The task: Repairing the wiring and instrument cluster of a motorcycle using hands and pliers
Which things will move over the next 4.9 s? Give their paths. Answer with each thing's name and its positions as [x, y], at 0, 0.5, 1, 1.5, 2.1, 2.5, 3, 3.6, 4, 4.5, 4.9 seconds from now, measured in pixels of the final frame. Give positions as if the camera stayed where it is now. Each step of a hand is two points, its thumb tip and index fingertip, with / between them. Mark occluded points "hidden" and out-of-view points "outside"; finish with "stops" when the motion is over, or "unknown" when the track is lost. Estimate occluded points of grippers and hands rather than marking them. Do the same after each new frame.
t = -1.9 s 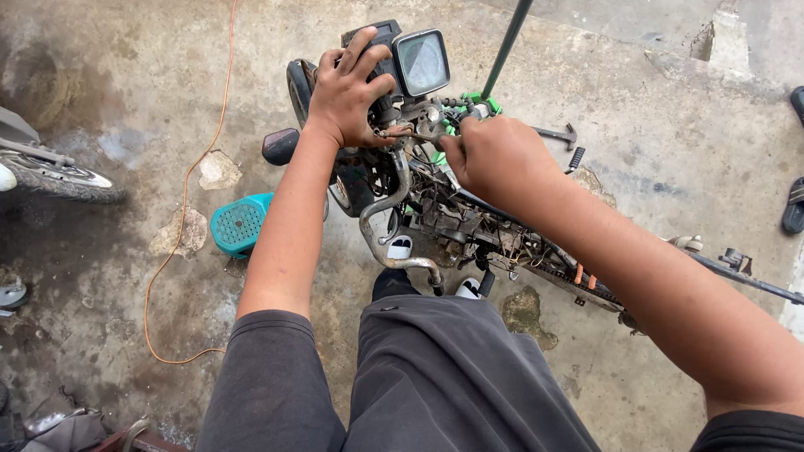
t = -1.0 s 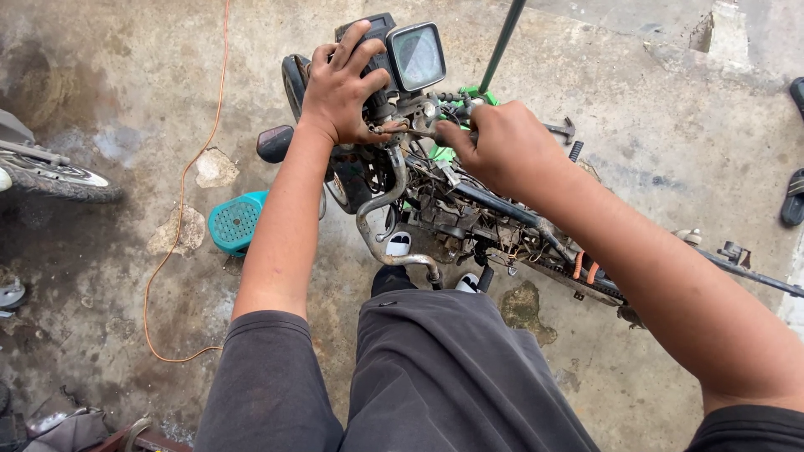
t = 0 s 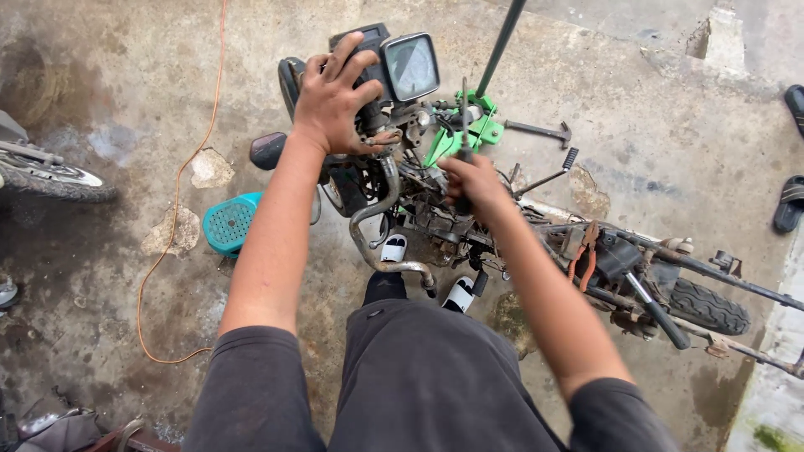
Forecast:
black-handled screwdriver: [465, 151] [416, 124] [439, 128] [515, 149] [513, 255] outside outside outside outside hidden hidden
small metal clamp: [386, 137] [384, 141] [388, 141] [472, 150] [492, 236] outside outside outside outside hidden hidden
left hand: [389, 140]/[376, 91] [393, 140]/[375, 95] [393, 139]/[376, 93] [382, 141]/[375, 94] [476, 240]/[512, 201] outside outside outside outside outside [494, 231]/[550, 199]
right hand: [437, 162]/[450, 168] [398, 143]/[401, 146] [414, 142]/[413, 139] [492, 156]/[487, 152] [489, 245]/[490, 237] outside outside outside outside outside [594, 348]/[610, 319]

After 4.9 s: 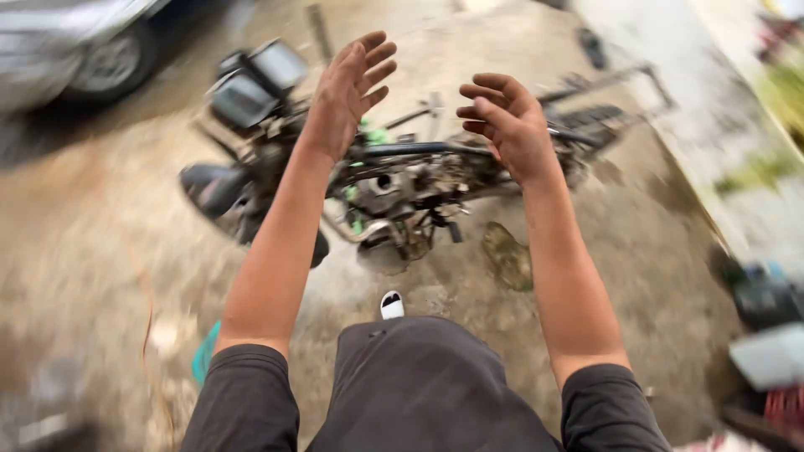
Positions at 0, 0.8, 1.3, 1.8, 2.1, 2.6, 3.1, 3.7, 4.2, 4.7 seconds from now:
chrome handlebar: [337, 226] [353, 199] [371, 162] [370, 160] [380, 155] [390, 161] [386, 165] [393, 171] stops
black throttle grip: hidden [271, 77] [296, 49] [303, 43] [322, 19] [356, 10] [353, 28] [358, 36] [374, 62] [363, 42]
left hand: [357, 54]/[382, 37] [338, 124]/[293, 132] [354, 73]/[311, 74] [355, 73]/[348, 76] [337, 73]/[330, 66] [357, 62]/[375, 64] [353, 59]/[375, 73] [358, 68]/[378, 64] [367, 86]/[380, 90] [352, 72]/[373, 94]
right hand: [479, 100]/[476, 83] [310, 107]/[303, 101] [333, 66]/[325, 68] [326, 45]/[324, 49] [342, 55]/[343, 36] [371, 65]/[372, 43] [372, 83]/[373, 65] [367, 85]/[378, 61] [388, 106]/[389, 74] [386, 91]/[383, 71]

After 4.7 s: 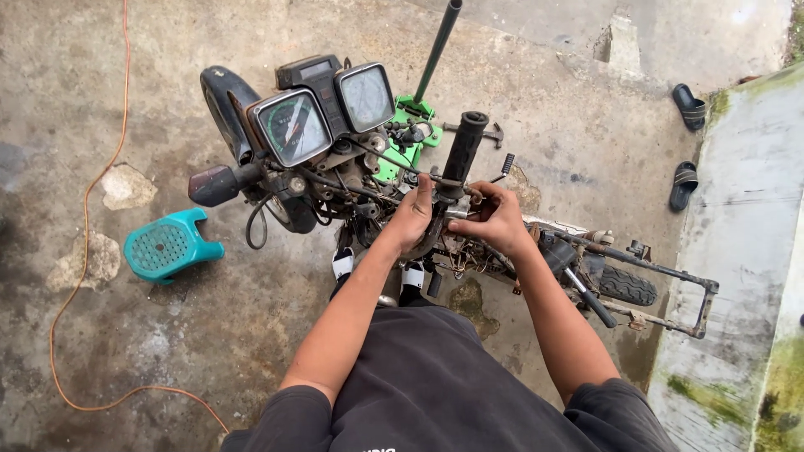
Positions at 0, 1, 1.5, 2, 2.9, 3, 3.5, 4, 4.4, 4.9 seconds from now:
chrome handlebar: [408, 255] [391, 263] [367, 247] [357, 248] [328, 257] [337, 269] [349, 298] [350, 311] [352, 312] [356, 300]
black throttle grip: [462, 151] [437, 162] [426, 155] [414, 162] [401, 168] [398, 164] [388, 149] [358, 157] stops
left hand: [428, 178]/[436, 185] [388, 176]/[415, 188] [381, 178]/[406, 183] [407, 198]/[406, 181] [368, 207]/[382, 221] [371, 209]/[390, 216] [388, 211]/[390, 214] [353, 209]/[368, 226] [396, 227]/[370, 207] [371, 217]/[354, 192]
right hand: [447, 226]/[461, 195] [429, 239]/[426, 201] [422, 229]/[427, 190] [415, 247]/[403, 191] [409, 176]/[409, 165] [405, 168]/[401, 155] [404, 175]/[400, 156] [386, 243]/[373, 206] [393, 221]/[380, 204] [393, 218]/[381, 200]

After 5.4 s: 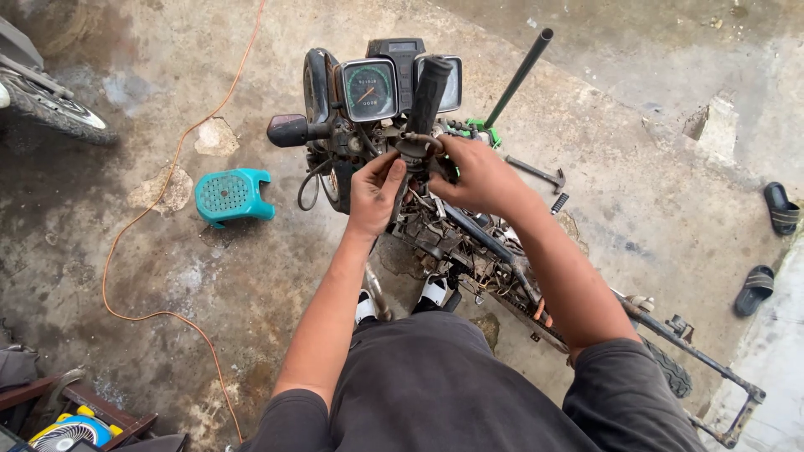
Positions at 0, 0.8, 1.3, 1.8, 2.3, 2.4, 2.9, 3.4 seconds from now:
chrome handlebar: [369, 251] [387, 226] [363, 211] [386, 200] [394, 201] [392, 200] [392, 199] [425, 151]
black throttle grip: [427, 98] [476, 31] hidden hidden hidden hidden hidden [517, 29]
left hand: [400, 162]/[408, 150] [469, 81]/[469, 97] [460, 13]/[455, 40] [460, 37]/[466, 60] [483, 27]/[472, 57] [489, 24]/[475, 58] [484, 27]/[474, 59] [490, 66]/[481, 90]
right hand: [430, 181]/[433, 159] [498, 103]/[479, 95] [477, 38]/[477, 36] [486, 43]/[496, 47] [497, 63]/[492, 58] [498, 65]/[496, 61] [482, 76]/[478, 71] [542, 62]/[538, 51]

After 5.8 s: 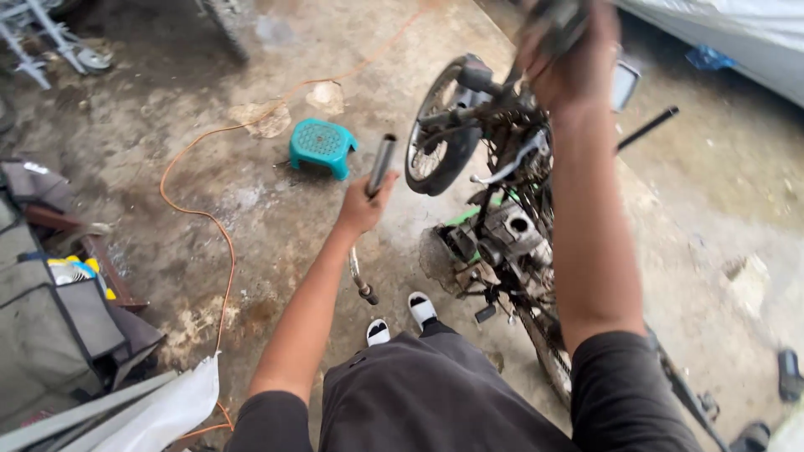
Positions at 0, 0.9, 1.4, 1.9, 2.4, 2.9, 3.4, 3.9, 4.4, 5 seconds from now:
chrome handlebar: [356, 245] [272, 335] outside outside outside outside outside outside outside outside
black throttle grip: [559, 25] [223, 199] outside outside outside outside outside stops
left hand: [392, 177]/[400, 177] [178, 342]/[205, 334] outside outside outside outside outside outside outside outside
right hand: [555, 4]/[510, 11] [217, 185]/[204, 215] outside outside outside outside outside outside outside outside

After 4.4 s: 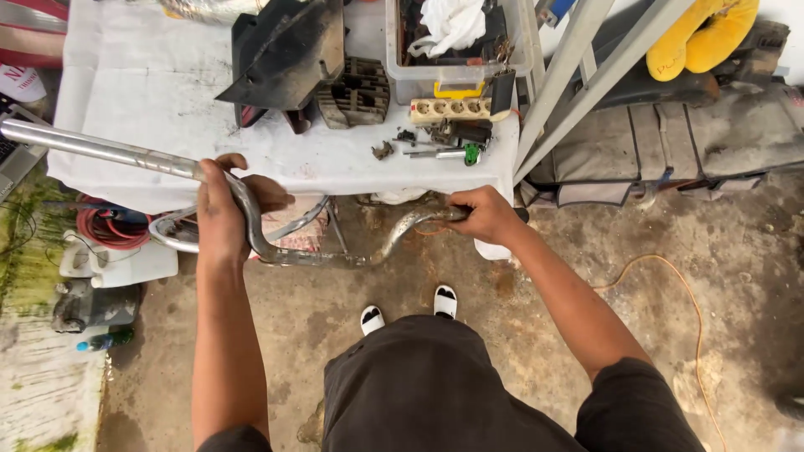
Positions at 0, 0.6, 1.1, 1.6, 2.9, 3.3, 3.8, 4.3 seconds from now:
chrome handlebar: [308, 259] [297, 224] [270, 170] [280, 166] [178, 152] [169, 157] [158, 154] [167, 196]
left hand: [195, 158]/[231, 159] [290, 147]/[219, 109] [405, 183]/[377, 176] [394, 134]/[367, 152] [228, 174]/[210, 164] [179, 185]/[173, 180] [213, 172]/[200, 167] [139, 350]/[133, 352]
right hand: [441, 221]/[448, 211] [461, 209]/[463, 188] [453, 203]/[465, 199] [453, 157]/[466, 135] [306, 167]/[320, 165] [284, 154]/[297, 144] [276, 142]/[271, 141] [157, 272]/[156, 262]

